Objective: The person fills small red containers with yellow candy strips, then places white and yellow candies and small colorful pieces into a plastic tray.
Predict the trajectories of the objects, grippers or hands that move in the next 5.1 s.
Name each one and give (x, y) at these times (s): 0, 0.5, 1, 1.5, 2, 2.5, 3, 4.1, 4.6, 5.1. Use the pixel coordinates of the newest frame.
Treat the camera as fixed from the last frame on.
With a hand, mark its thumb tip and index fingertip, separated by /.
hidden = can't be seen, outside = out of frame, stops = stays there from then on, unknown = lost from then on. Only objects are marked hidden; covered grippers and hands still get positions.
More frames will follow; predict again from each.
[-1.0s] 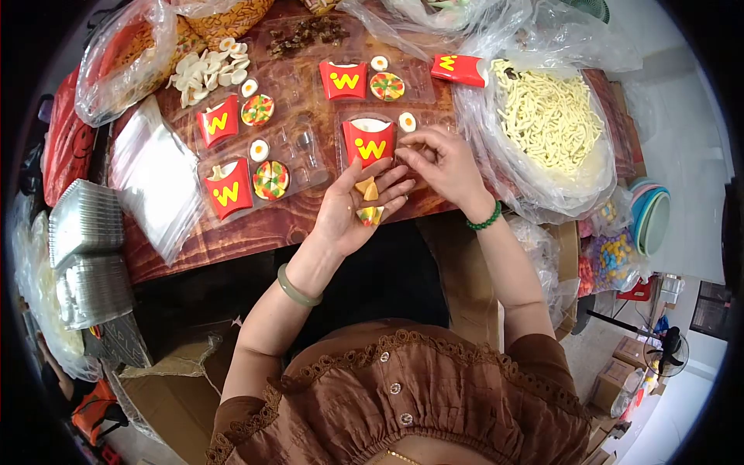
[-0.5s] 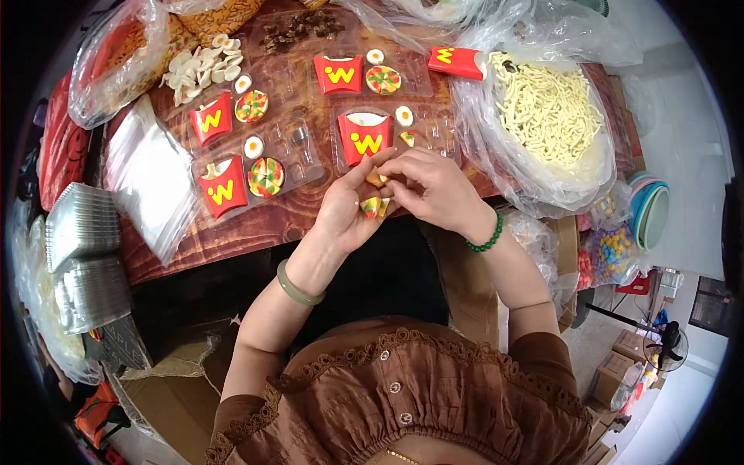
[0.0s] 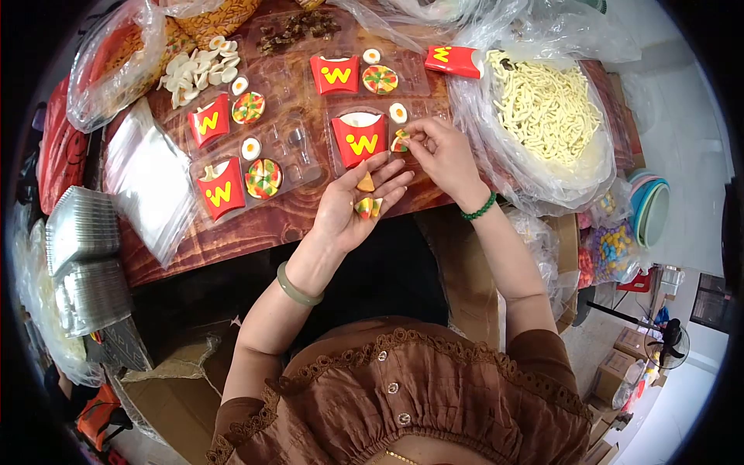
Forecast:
pizza slice candy: (366, 183) (377, 184) (407, 181) (401, 152) stops
pizza slice candy: (364, 206) (371, 211) (377, 208) (366, 201) (378, 199) (409, 183) (414, 147) (416, 133) stops
pizza slice candy: (377, 206) (383, 211) (383, 208) (376, 203) (381, 193) (386, 183) (391, 173) (413, 155) stops
pizza slice candy: (366, 214) (374, 219) (377, 216) (367, 210) (374, 214) (382, 218) (378, 209) (383, 200) (393, 195) (414, 141)
left hand: (363, 160)/(388, 155) (364, 157)/(397, 160) (396, 178)/(403, 169) (373, 161)/(391, 157) (376, 156)/(399, 155) (394, 175)/(406, 174) (377, 165)/(397, 164) (387, 155)/(402, 152) (376, 138)/(412, 140) (372, 148)/(389, 143)
right hand: (411, 144)/(407, 132) (393, 180)/(387, 164) (416, 173)/(414, 167) (411, 154)/(413, 147) (391, 205)/(390, 189) (418, 181)/(416, 174) (418, 157)/(423, 152) (429, 160)/(426, 150) (409, 192)/(406, 180) (423, 138)/(422, 129)

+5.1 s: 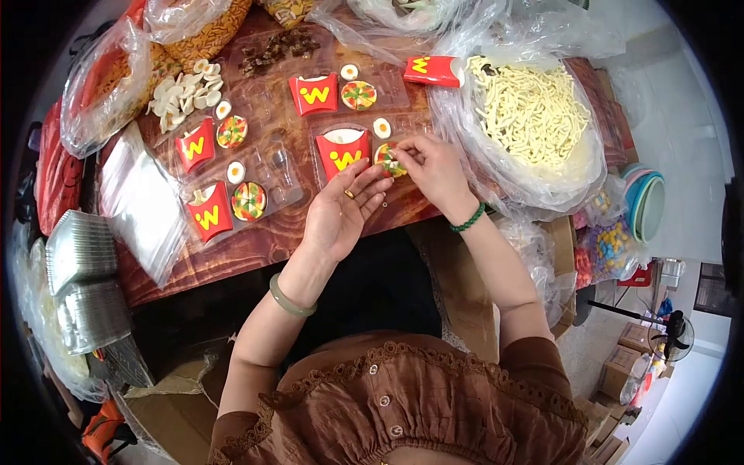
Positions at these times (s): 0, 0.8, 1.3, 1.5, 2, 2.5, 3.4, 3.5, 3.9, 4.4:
handful of small orange candies: hidden hidden hidden hidden hidden hidden hidden hidden outside (198, 55)
left hand: (349, 168)/(368, 160) (356, 174)/(370, 164) (356, 172)/(370, 164) (355, 172)/(369, 164) (508, 273)/(522, 243) (237, 122)/(217, 81) outside outside outside (194, 30)/(214, 24)
right hand: (402, 153)/(401, 144) (406, 154)/(409, 150) (403, 159)/(406, 151) (398, 163)/(401, 154) (493, 261)/(489, 208) (495, 221)/(488, 178) (454, 173)/(447, 165) (451, 176)/(446, 168) (453, 169)/(446, 165) (311, 49)/(307, 13)

